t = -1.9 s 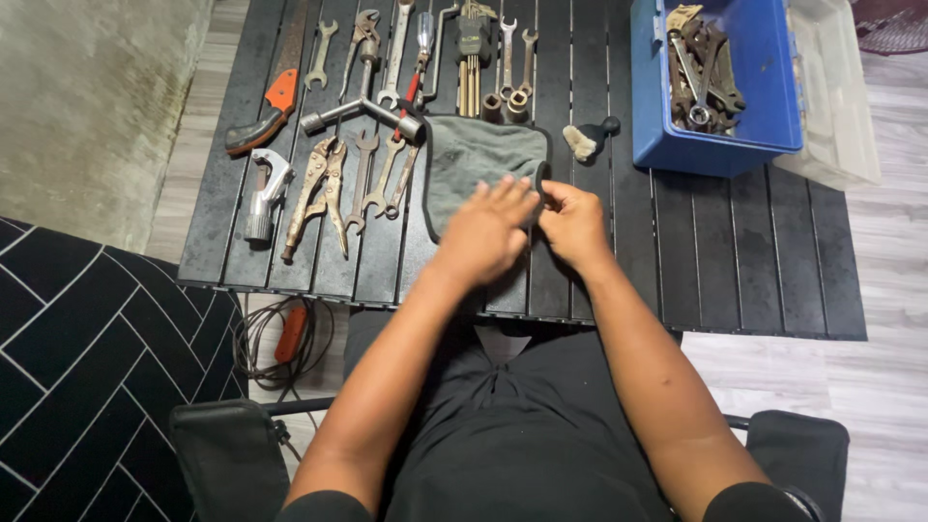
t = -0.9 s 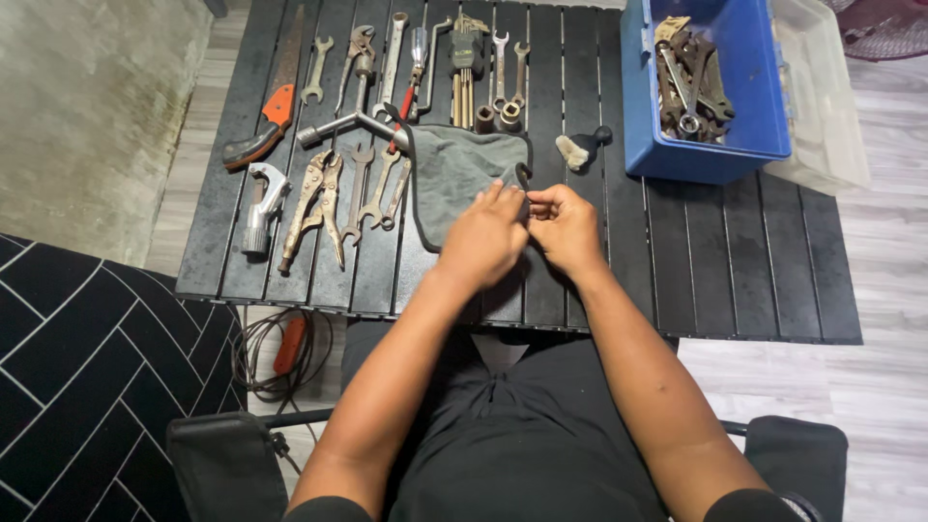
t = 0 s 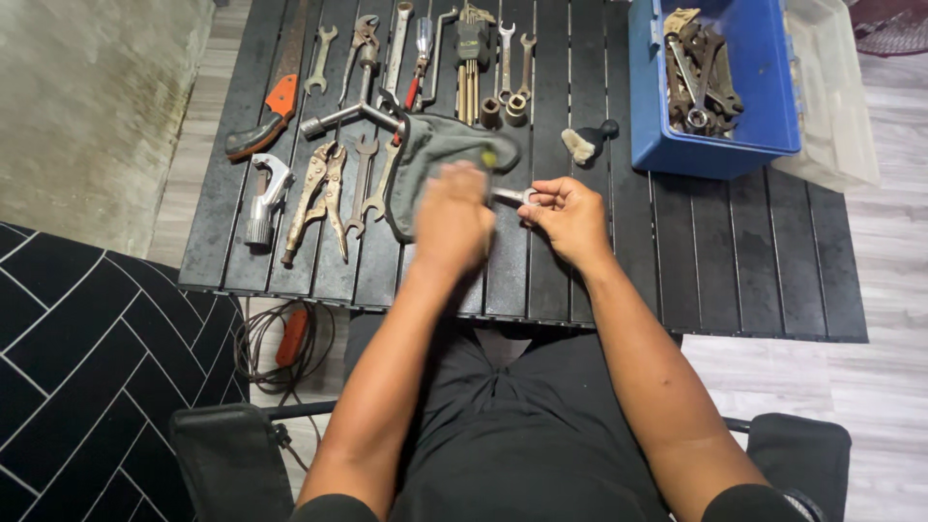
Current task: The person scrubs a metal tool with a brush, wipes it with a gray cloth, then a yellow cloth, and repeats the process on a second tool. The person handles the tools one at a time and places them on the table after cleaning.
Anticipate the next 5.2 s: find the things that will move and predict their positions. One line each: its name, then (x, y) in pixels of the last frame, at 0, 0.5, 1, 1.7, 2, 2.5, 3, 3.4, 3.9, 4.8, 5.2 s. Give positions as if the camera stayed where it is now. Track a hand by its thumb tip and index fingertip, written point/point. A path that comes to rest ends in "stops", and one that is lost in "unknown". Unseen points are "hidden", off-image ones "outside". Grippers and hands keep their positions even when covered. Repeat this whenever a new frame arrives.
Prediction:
gray and yellow two-sided cloth: (447, 151) (465, 163) (441, 142) (435, 145) (439, 146) (477, 167) (466, 153) (445, 150) (475, 166) (504, 178) (590, 183)
left hand: (481, 211)/(477, 176) (500, 223)/(510, 184) (482, 195)/(478, 164) (474, 195)/(465, 163) (475, 201)/(471, 170) (518, 228)/(527, 192) (498, 207)/(498, 170) (486, 199)/(478, 166) (518, 228)/(524, 187) (530, 215)/(551, 195) (508, 199)/(531, 151)
right hand: (527, 207)/(533, 189) (521, 209)/(530, 189) (522, 210)/(532, 189) (526, 206)/(531, 186) (529, 207)/(533, 185) (532, 199)/(529, 181) (537, 202)/(534, 184) (537, 200)/(534, 183) (539, 197)/(537, 179) (545, 201)/(546, 186) (625, 147)/(620, 128)

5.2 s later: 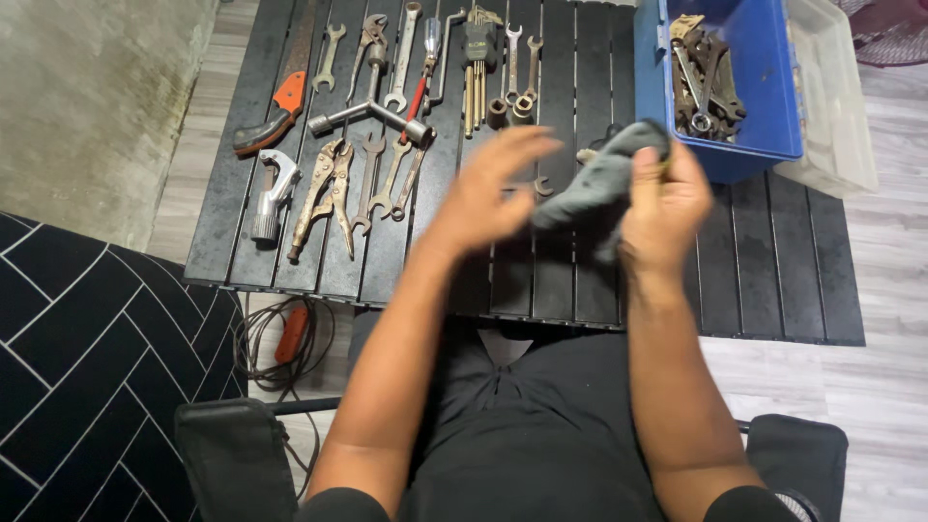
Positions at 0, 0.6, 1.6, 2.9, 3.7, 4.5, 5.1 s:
gray and yellow two-sided cloth: (606, 180) (596, 185) (550, 193) (580, 173) (574, 163) (549, 158) (526, 169)
open-end wrench: (528, 186) (499, 187) hidden (492, 188) (488, 185) (479, 189) (480, 187)
left hand: (522, 195)/(547, 148) (481, 205)/(470, 181) (485, 212)/(475, 182) (486, 204)/(474, 177) (466, 189)/(464, 185) (473, 205)/(459, 182) (459, 201)/(455, 176)
right hand: (642, 145)/(637, 126) (519, 194)/(525, 157) (501, 214)/(497, 182) (510, 189)/(505, 164) (506, 193)/(505, 161) (505, 196)/(499, 166) (487, 202)/(477, 176)

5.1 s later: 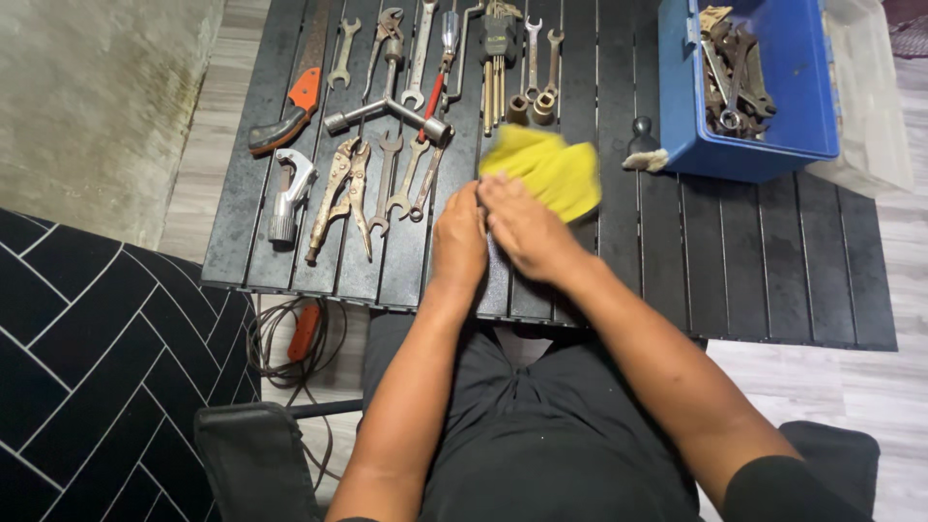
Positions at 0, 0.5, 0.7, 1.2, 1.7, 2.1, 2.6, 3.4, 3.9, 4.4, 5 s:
gray and yellow two-sided cloth: (547, 171) (541, 168) (589, 155) (534, 161) (550, 152) (549, 148) (571, 145) (528, 200) (566, 167) (549, 180) (579, 154)
open-end wrench: (499, 190) (500, 189) (500, 188) (497, 192) (493, 195) (500, 192) (510, 185) (500, 148) (502, 192) (502, 188) (503, 183)
left hand: (477, 205)/(474, 179) (484, 206)/(476, 182) (485, 206)/(478, 184) (483, 206)/(476, 183) (485, 210)/(477, 189) (486, 211)/(477, 188) (486, 209)/(477, 188) (512, 161)/(510, 158) (494, 214)/(488, 170) (484, 209)/(477, 170) (489, 197)/(484, 186)
right hand: (506, 206)/(495, 178) (510, 212)/(498, 186) (521, 194)/(517, 164) (517, 208)/(501, 174) (521, 207)/(511, 171) (523, 205)/(516, 167) (533, 197)/(538, 151) (536, 178)/(532, 180) (529, 198)/(525, 182) (506, 213)/(503, 179) (563, 169)/(566, 143)

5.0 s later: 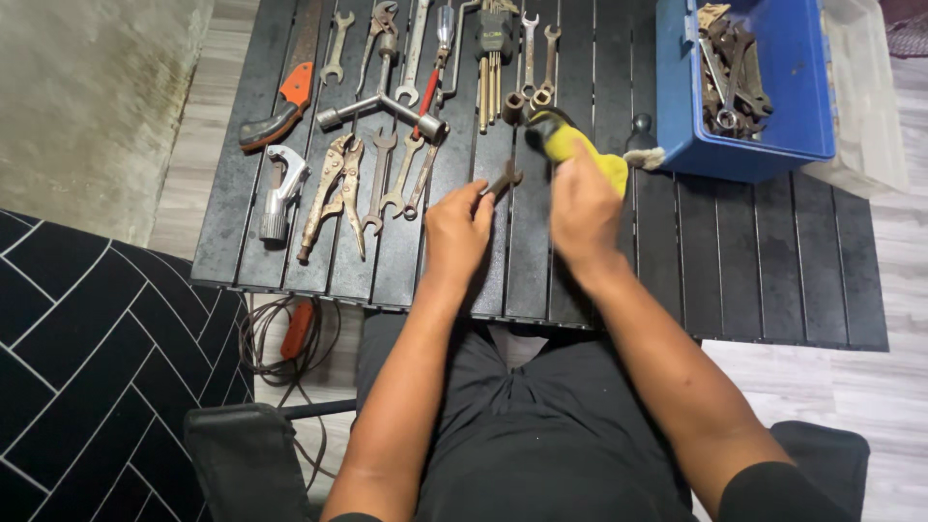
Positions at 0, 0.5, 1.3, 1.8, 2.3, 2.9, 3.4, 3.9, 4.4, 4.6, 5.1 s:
gray and yellow two-sided cloth: (580, 154) (551, 172) (547, 171) (573, 158) (569, 165) (527, 166) (499, 172) stops
open-end wrench: (502, 183) hidden hidden (559, 148) (700, 53) hidden hidden hidden hidden hidden hidden
small brush with black handle: (642, 145) (642, 145) (642, 145) (642, 145) (642, 145) (635, 151) (630, 156) (616, 204) (605, 193) (565, 214) (604, 191)
rusty metal socket: (512, 107) (512, 107) (512, 107) (512, 107) (512, 107) (512, 107) (537, 158) (564, 211) stops
left hand: (487, 196)/(483, 186) (474, 201)/(466, 183) (471, 200)/(458, 180) (568, 196)/(560, 154) (595, 211)/(609, 176) (511, 154)/(513, 141) (530, 122)/(527, 98) (560, 240)/(569, 173) (554, 228)/(548, 163) stops
right hand: (564, 170)/(566, 142) (507, 209)/(499, 170) (505, 218)/(498, 176) (575, 166)/(573, 150) (698, 66)/(699, 32) (659, 101)/(660, 87) (631, 183)/(647, 150) (613, 202)/(621, 191) (597, 197)/(602, 184) (578, 207)/(582, 194) (596, 198)/(603, 186)

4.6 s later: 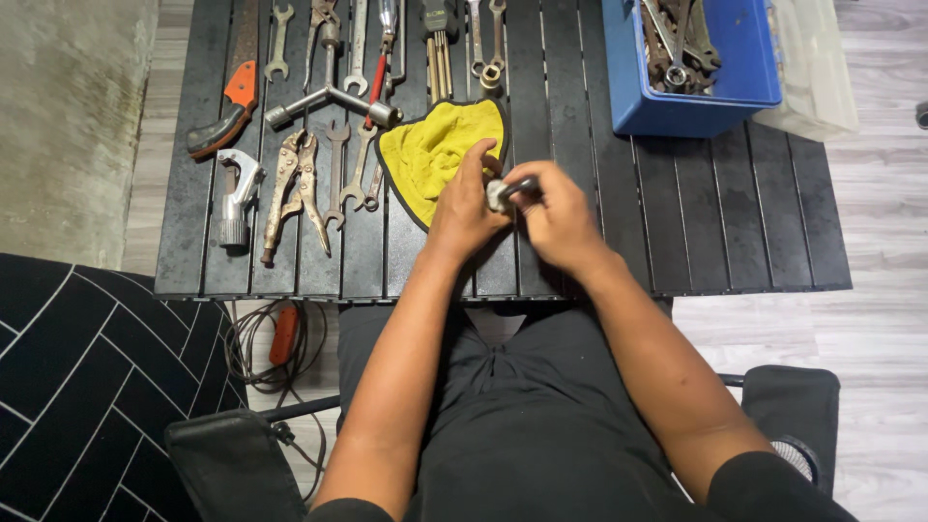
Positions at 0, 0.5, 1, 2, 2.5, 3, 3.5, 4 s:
small brush with black handle: (512, 190) (548, 162) (521, 183) (528, 175) (552, 163) (528, 177) (553, 163) (568, 156)
rusty metal socket: (512, 187) (514, 188) hidden hidden (518, 180) (512, 175) (507, 170) (518, 162)
left hand: (509, 211)/(492, 139) (509, 205)/(498, 143) (511, 200)/(505, 153) (509, 200)/(506, 147) (514, 197)/(507, 146) (515, 195)/(508, 150) (504, 177)/(493, 152) (515, 185)/(519, 137)
right hand: (526, 181)/(527, 168) (544, 170)/(548, 157) (533, 176)/(542, 164) (540, 169)/(548, 157) (550, 167)/(554, 154) (538, 172)/(547, 159) (549, 166)/(556, 156) (568, 153)/(577, 145)

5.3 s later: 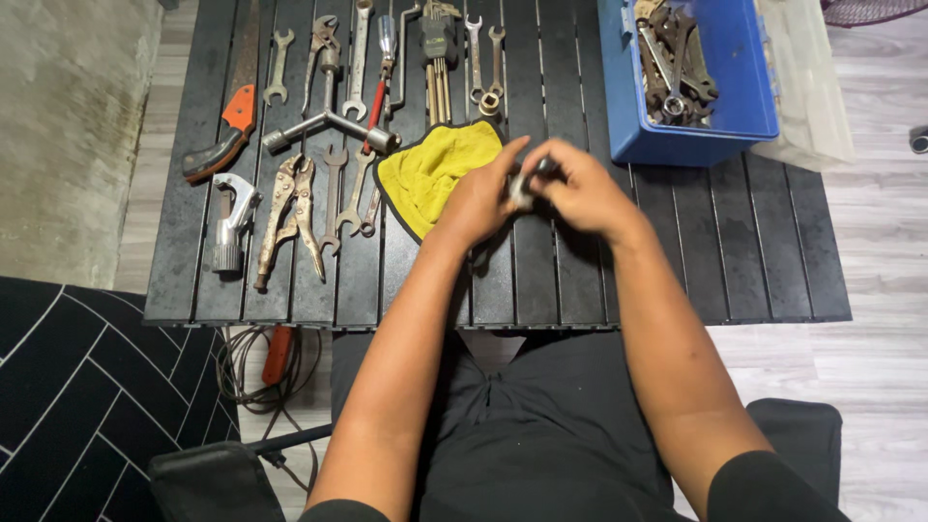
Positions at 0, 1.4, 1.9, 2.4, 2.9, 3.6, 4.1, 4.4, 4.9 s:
small brush with black handle: (532, 178) (543, 160) (526, 187) (530, 178) (542, 164) (528, 189) (536, 157) (531, 165) (520, 197)
left hand: (527, 209)/(523, 138) (523, 209)/(519, 152) (520, 206)/(516, 135) (521, 208)/(521, 151) (522, 211)/(521, 173) (520, 197)/(521, 159) (513, 194)/(512, 158) (510, 192)/(509, 157) (522, 203)/(512, 139)

